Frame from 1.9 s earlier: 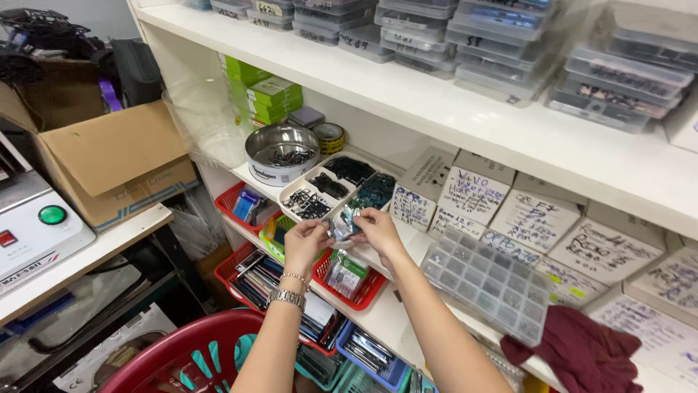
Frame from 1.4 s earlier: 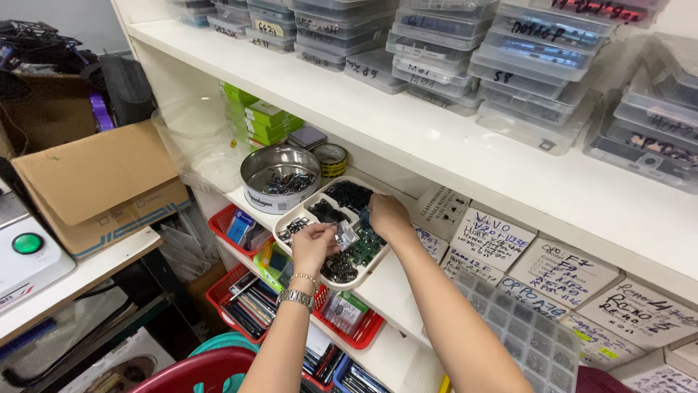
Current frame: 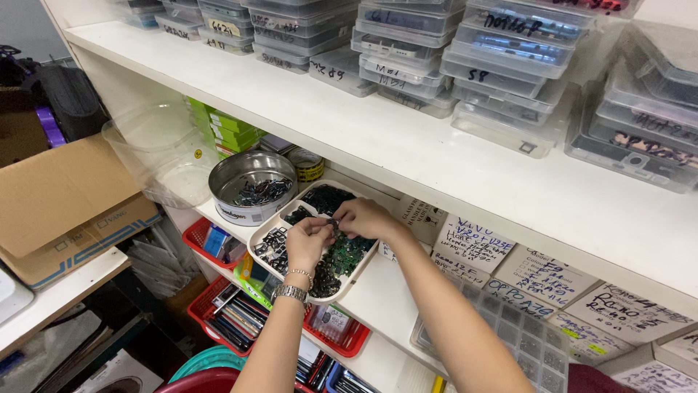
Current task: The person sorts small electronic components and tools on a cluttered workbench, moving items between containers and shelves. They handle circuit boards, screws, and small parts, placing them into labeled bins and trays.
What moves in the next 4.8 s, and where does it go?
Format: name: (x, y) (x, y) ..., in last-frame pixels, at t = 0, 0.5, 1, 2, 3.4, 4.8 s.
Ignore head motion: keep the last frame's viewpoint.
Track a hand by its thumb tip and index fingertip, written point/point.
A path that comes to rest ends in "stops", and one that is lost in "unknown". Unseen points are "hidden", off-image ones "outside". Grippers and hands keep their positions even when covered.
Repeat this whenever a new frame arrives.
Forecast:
small clear plastic parts bag: (334, 226) (368, 221) (368, 221) (368, 221) hidden hidden
tiny dark component: hidden (326, 255) (305, 277) (308, 352) outside hidden
left hand: (330, 226)/(329, 223) (321, 258)/(322, 254) (297, 276)/(295, 268) (303, 360)/(307, 347) outside unknown
right hand: (342, 222)/(339, 216) (338, 259)/(337, 254) (320, 284)/(319, 275) (315, 353)/(311, 344) outside unknown

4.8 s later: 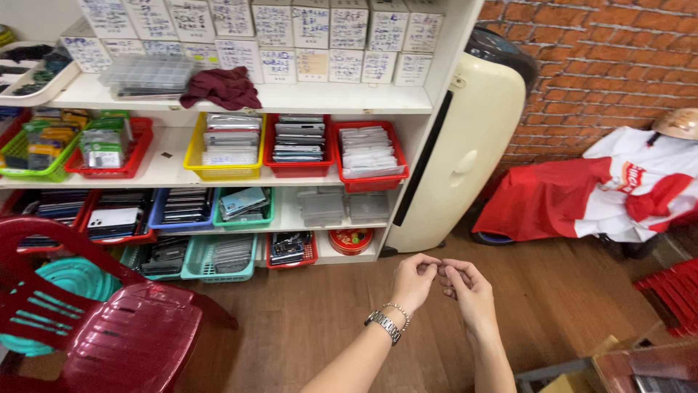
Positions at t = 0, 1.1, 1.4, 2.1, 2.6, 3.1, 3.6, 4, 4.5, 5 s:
tiny dark component: (441, 266) outside outside outside outside hidden hidden hidden hidden hidden
left hand: (434, 266)/(437, 265) outside outside outside outside outside outside outside outside unknown
right hand: (451, 270)/(445, 263) outside outside outside outside unknown

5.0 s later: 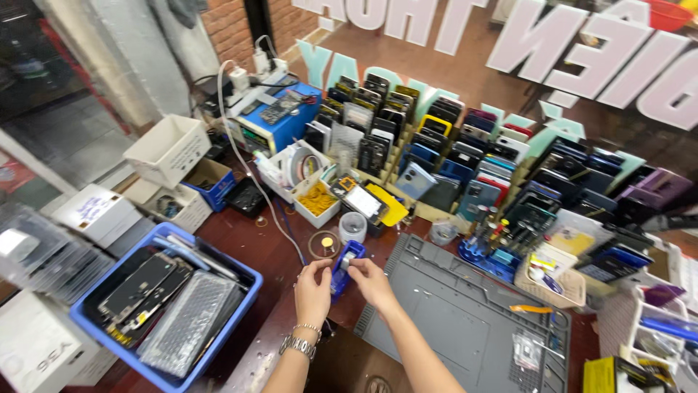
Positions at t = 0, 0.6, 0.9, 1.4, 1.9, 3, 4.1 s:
blue tape dispenser: (346, 267) (355, 266) (355, 266) (355, 266) (359, 265) (258, 255) (271, 229)
left hand: (327, 267)/(328, 261) (350, 224)/(348, 222) (339, 217)/(338, 215) (352, 224)/(347, 224) (358, 284)/(346, 257) (271, 251)/(244, 257) (342, 219)/(341, 211)
right hand: (350, 268)/(349, 262) (382, 218)/(385, 212) (382, 204)/(382, 194) (386, 207)/(387, 203) (365, 250)/(369, 250) (268, 288)/(273, 242) (347, 228)/(350, 217)

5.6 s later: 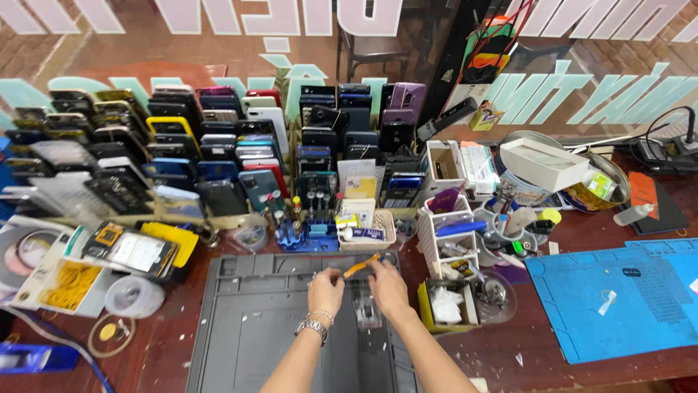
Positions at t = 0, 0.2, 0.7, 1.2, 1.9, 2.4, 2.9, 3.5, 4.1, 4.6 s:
orange flex cable: (360, 266) (354, 271) (358, 258) (359, 257) (363, 252) (368, 268) stops
narrow dark circuit board: hidden hidden hidden hidden hidden (360, 254) (377, 259) (426, 276) (471, 279) hidden
left hand: (341, 277)/(339, 273) (340, 277)/(338, 272) (346, 256)/(348, 263) (341, 266)/(340, 267) (344, 273)/(340, 276) (346, 256)/(350, 255) (372, 260)/(375, 259) (414, 283)/(403, 275) (471, 279)/(463, 267) (507, 270)/(506, 265)
right hand: (372, 280)/(371, 265) (370, 269)/(366, 259) (369, 264)/(371, 258) (372, 266)/(372, 256) (375, 261)/(374, 253) (372, 268)/(371, 256) (385, 257)/(387, 256) (475, 302)/(479, 298) (494, 302)/(494, 299) (535, 275)/(532, 270)

